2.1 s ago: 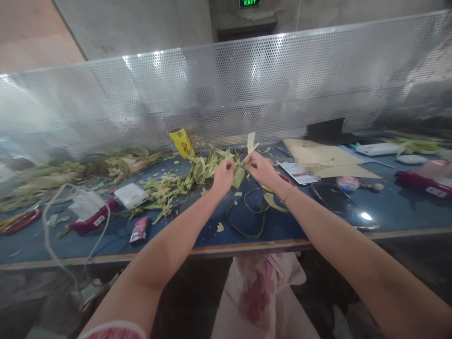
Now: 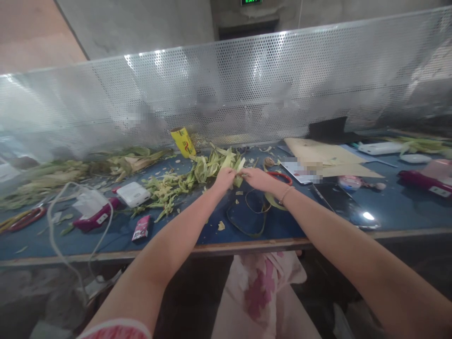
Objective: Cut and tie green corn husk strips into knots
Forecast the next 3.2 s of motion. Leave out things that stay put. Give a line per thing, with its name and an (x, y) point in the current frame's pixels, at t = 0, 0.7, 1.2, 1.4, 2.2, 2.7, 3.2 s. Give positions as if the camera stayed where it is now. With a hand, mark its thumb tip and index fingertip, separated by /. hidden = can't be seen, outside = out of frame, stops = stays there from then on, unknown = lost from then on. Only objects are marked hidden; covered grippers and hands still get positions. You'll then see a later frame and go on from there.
right hand: (244, 177)/(236, 178) (242, 177)/(239, 180) (246, 174)/(244, 177) (245, 171)/(244, 175) (242, 168)/(237, 170) (243, 169)/(237, 170) (248, 173)/(245, 175)

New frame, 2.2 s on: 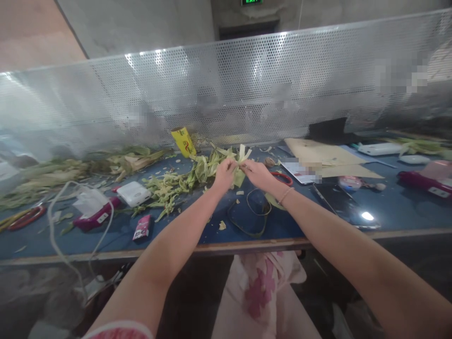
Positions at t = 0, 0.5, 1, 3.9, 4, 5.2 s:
green corn husk strip: (239, 166) (238, 166) (241, 173) (246, 172) stops
left hand: (236, 162)/(235, 169) (237, 164)/(235, 169) (240, 174)/(237, 177) (252, 176)/(248, 176) unknown
right hand: (242, 168)/(238, 170) (244, 168)/(238, 170) (249, 173)/(246, 175) (246, 169)/(243, 171) (250, 167)/(245, 167) (251, 170)/(248, 173)

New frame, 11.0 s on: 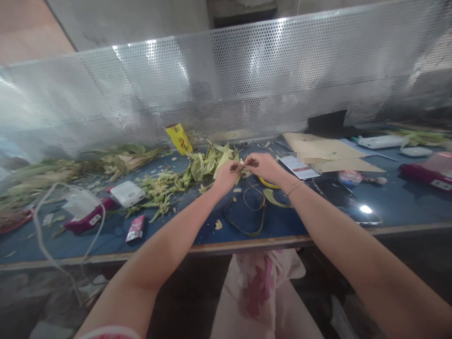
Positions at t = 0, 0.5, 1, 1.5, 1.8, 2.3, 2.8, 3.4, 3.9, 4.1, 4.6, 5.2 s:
left hand: (242, 167)/(242, 170) (240, 166)/(241, 169) (238, 166)/(239, 167) (238, 164)/(241, 166) (238, 165)/(241, 167) (238, 169)/(240, 168) (240, 167)/(241, 167) (241, 161)/(237, 164) (242, 162)/(236, 164) (241, 162)/(238, 162) (240, 164)/(237, 161) (241, 163)/(240, 167)
right hand: (247, 168)/(245, 168) (245, 167)/(242, 168) (246, 166)/(239, 167) (247, 166)/(239, 168) (248, 165)/(240, 168) (248, 165)/(242, 171) (249, 165)/(243, 168) (248, 159)/(244, 160) (246, 162)/(241, 164) (247, 160)/(240, 161) (245, 160)/(239, 161) (248, 160)/(241, 165)

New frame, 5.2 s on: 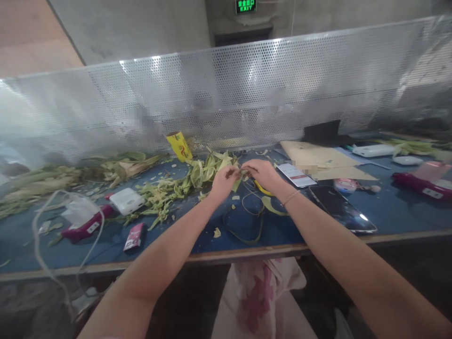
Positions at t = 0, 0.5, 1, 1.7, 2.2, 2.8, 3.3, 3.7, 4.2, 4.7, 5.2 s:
right hand: (246, 168)/(240, 173) (244, 171)/(243, 175) (245, 169)/(242, 174) (243, 172)/(245, 177) (245, 175)/(239, 176) (247, 175)/(245, 177) stops

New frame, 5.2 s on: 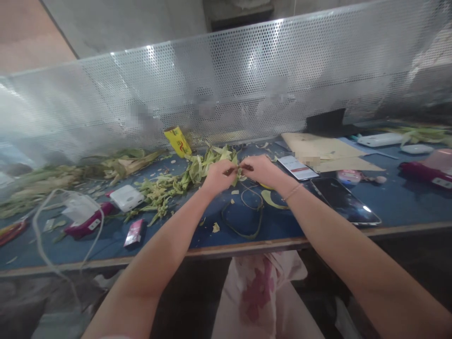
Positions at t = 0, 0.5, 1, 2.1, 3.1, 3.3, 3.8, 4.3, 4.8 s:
right hand: (244, 171)/(242, 174) (243, 171)/(243, 173) (243, 170)/(242, 170) (243, 169)/(238, 170) (245, 168)/(239, 171) (246, 169)/(243, 172) (245, 172)/(245, 176) (240, 177)/(245, 182) (240, 186)/(244, 192)

